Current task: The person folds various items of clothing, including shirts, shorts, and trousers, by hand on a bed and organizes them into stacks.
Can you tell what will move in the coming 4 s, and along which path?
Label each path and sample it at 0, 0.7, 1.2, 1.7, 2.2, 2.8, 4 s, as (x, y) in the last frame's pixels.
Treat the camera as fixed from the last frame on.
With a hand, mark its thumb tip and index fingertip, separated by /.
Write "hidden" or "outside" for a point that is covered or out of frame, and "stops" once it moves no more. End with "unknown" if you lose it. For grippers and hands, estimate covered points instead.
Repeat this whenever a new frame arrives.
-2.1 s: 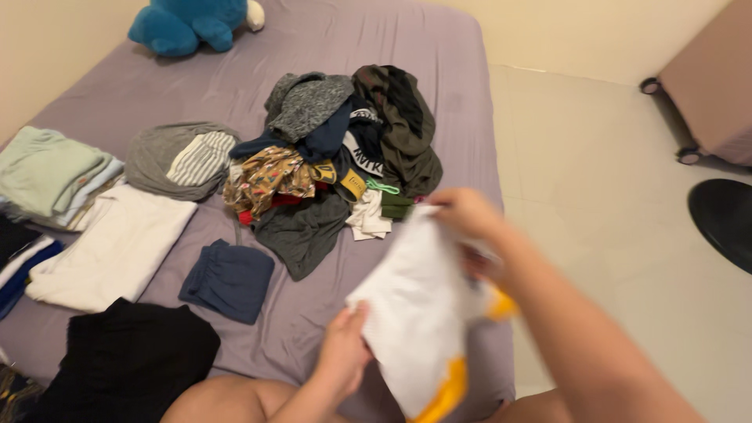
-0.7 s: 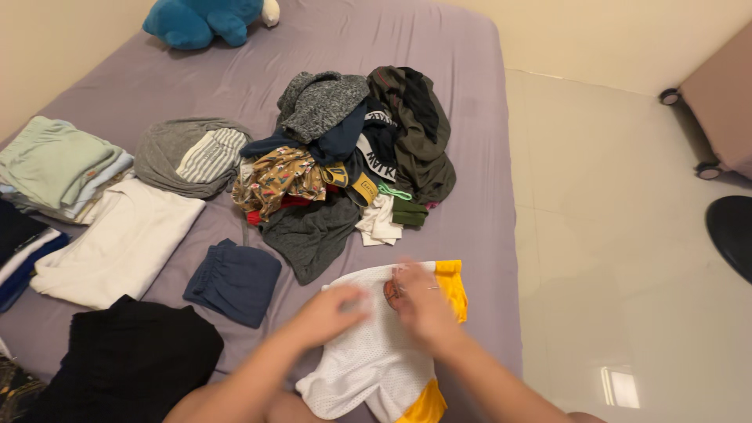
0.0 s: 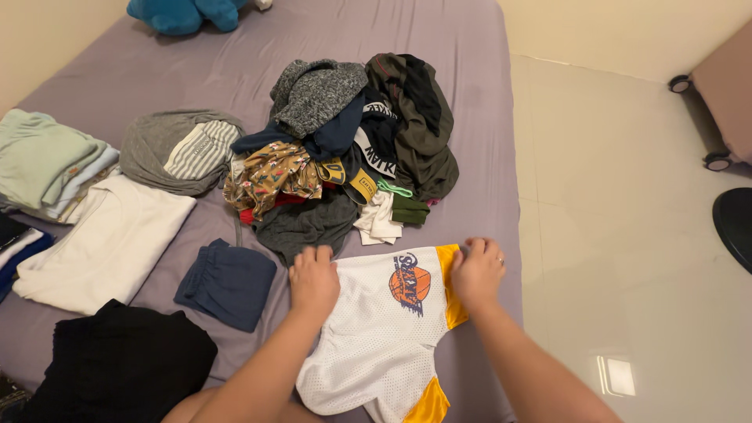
white basketball shorts with yellow trim: (378, 327) (380, 342) (380, 346) (392, 301) (390, 294) (392, 288) (391, 294)
left hand: (338, 262)/(333, 259) (318, 365)/(336, 355) (302, 389)/(328, 366) (332, 285)/(329, 285) (331, 277)/(320, 273) (381, 290)/(376, 258) (335, 286)/(307, 264)
right hand: (455, 251)/(466, 241) outside/(417, 414) outside/(437, 411) (456, 300)/(444, 300) (456, 282)/(461, 289) (384, 293)/(379, 262) (427, 337)/(420, 320)

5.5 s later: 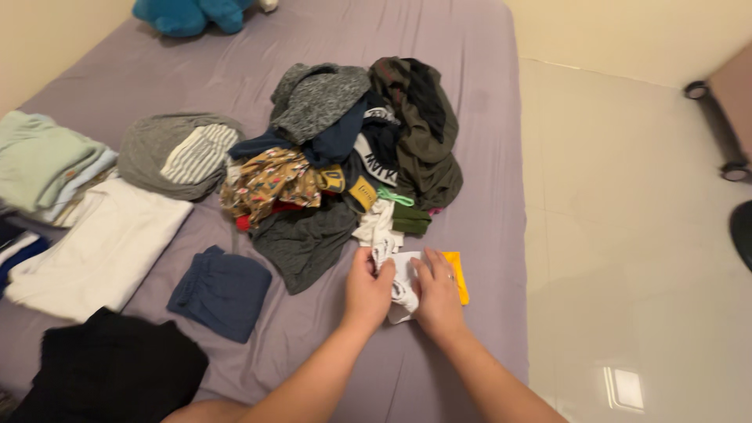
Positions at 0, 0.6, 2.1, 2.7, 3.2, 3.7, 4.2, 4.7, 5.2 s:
white basketball shorts with yellow trim: (407, 282) (412, 277) (199, 270) (211, 273) (213, 298) stops
speckled grey trousers: (320, 99) (320, 99) (320, 99) (320, 99) (319, 126) (366, 276) (410, 347) (385, 374) (397, 343)
left hand: (391, 262)/(386, 253) (438, 265)/(440, 276) (216, 277)/(184, 254) (225, 267)/(194, 243) (296, 220)/(285, 178) (336, 291)/(357, 272) (334, 394)/(337, 344) (339, 357)/(338, 338) (340, 334)/(349, 317)
right hand: (419, 286)/(417, 260) (440, 280)/(472, 277) (212, 272)/(199, 254) (258, 180)/(251, 159) (339, 175)/(342, 164) outside outside/(534, 413) (395, 348)/(398, 330) (444, 309)/(450, 299)

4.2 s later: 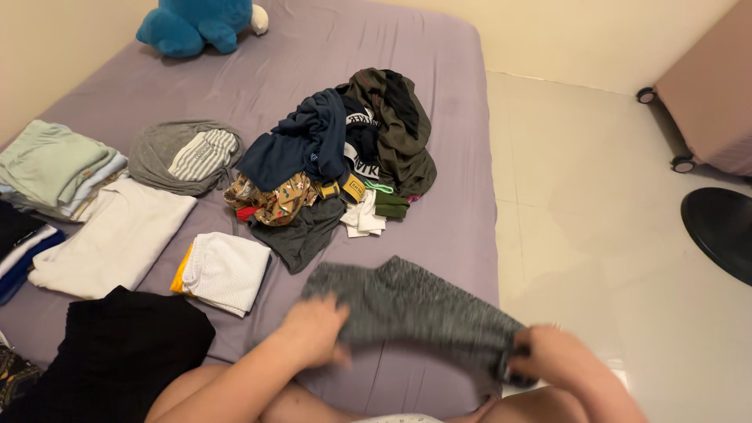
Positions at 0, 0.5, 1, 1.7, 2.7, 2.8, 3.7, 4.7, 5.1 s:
speckled grey trousers: (405, 308) (384, 337) (393, 299) (397, 238) (412, 166) (414, 158) (355, 309) (372, 291) (371, 292)
left hand: (341, 341)/(341, 301) (343, 316)/(341, 301) (344, 277)/(351, 262) (396, 223)/(387, 208) (314, 110)/(316, 98) (306, 108)/(307, 92) (297, 263)/(286, 258) (305, 228)/(291, 219) (331, 346)/(337, 340)
right hand: (511, 362)/(512, 346) (391, 305)/(393, 292) (430, 257)/(435, 251) (371, 308)/(369, 258) (508, 182)/(511, 178) (531, 179)/(535, 175) (406, 247)/(390, 229) (464, 215)/(470, 204) (433, 365)/(425, 322)

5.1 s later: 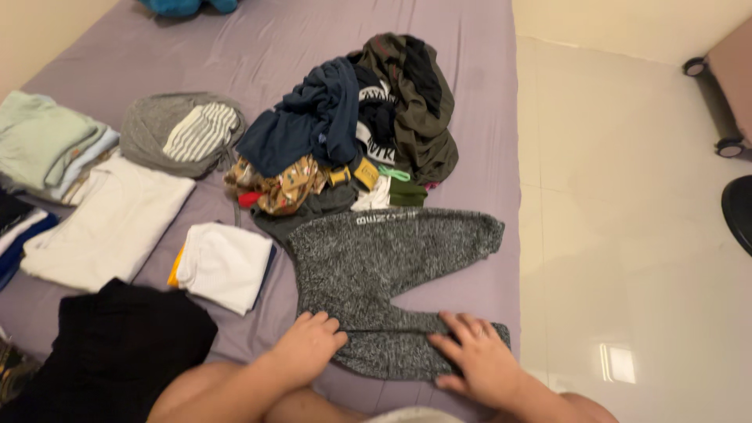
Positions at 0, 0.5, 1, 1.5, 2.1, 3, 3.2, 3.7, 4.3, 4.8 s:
speckled grey trousers: (376, 291) (379, 303) (378, 305) (400, 243) (396, 251) (402, 291) (392, 289) (385, 280) (399, 269) (364, 282)
left hand: (331, 350)/(337, 344) (379, 315)/(375, 275) (288, 345)/(322, 324) (308, 228)/(303, 232) (324, 250)/(298, 239) (415, 322)/(402, 259) (350, 277)/(319, 240) (362, 258)/(341, 240) (426, 305)/(416, 267) (308, 282)/(297, 273)
right hand: (440, 381)/(434, 334) (479, 348)/(494, 333) (504, 389)/(478, 363) (489, 226)/(493, 230) (471, 232)/(492, 233) (490, 284)/(504, 292) (461, 280)/(480, 267) (388, 299)/(396, 267) (438, 283)/(437, 273) (381, 310)/(405, 267)

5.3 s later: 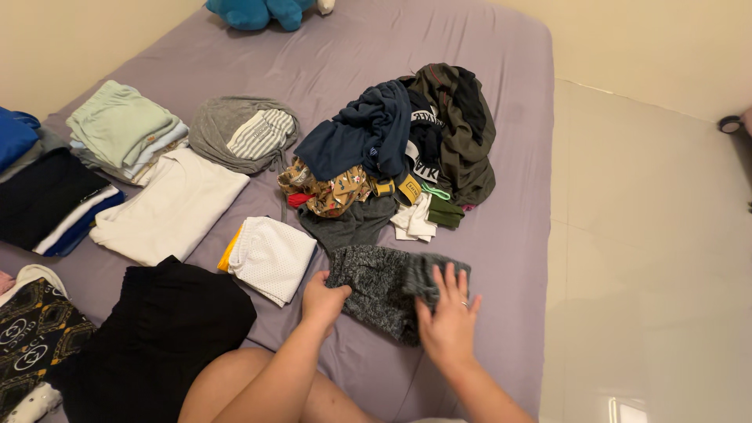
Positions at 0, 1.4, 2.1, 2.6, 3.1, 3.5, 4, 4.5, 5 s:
speckled grey trousers: (394, 289) (394, 280) (393, 279) (400, 294) (411, 266) (421, 283) (421, 287) (405, 285) (448, 277)
left hand: (347, 288)/(338, 272) (352, 269)/(341, 256) (358, 263)/(357, 259) (381, 288)/(361, 258) (373, 245)/(399, 247) (408, 282)/(422, 280) (395, 280)/(401, 270) (364, 271)/(369, 259) (479, 282)/(477, 273)
right hand: (418, 301)/(436, 269) (433, 271)/(460, 248) (362, 306)/(377, 274) (419, 283)/(421, 278) (425, 307)/(437, 279) (407, 302)/(468, 247) (477, 274)/(486, 267) (466, 280)/(482, 263) (441, 324)/(440, 304)

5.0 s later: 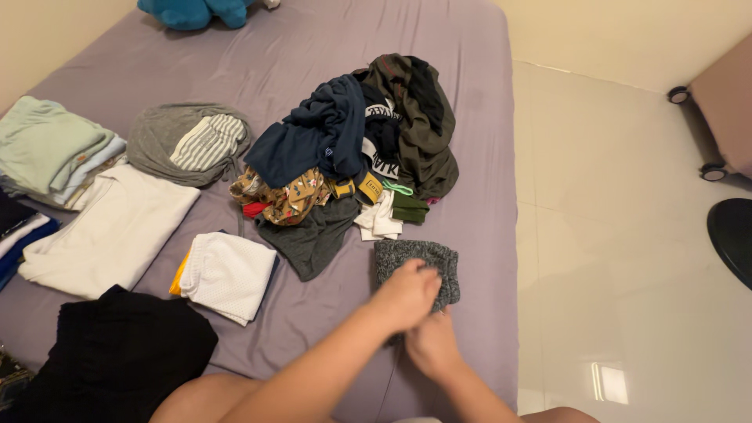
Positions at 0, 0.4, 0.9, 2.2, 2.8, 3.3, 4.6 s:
speckled grey trousers: (416, 274) (412, 269) (394, 310) (228, 259) (210, 265) stops
navy trousers with small logo: (313, 134) (313, 134) (313, 134) (313, 134) (308, 126) (360, 215) (400, 283)
left hand: (441, 279)/(439, 269) (424, 281)/(418, 255) (401, 289)/(398, 252) (218, 249)/(178, 231) (291, 171)/(283, 142) (332, 304)/(338, 292) (408, 195)/(401, 187)
right hand: (409, 323)/(408, 302) (430, 275)/(439, 252) (407, 290)/(406, 255) (193, 223)/(196, 216) (316, 160)/(333, 133) (474, 267)/(472, 258) (502, 316)/(501, 310)

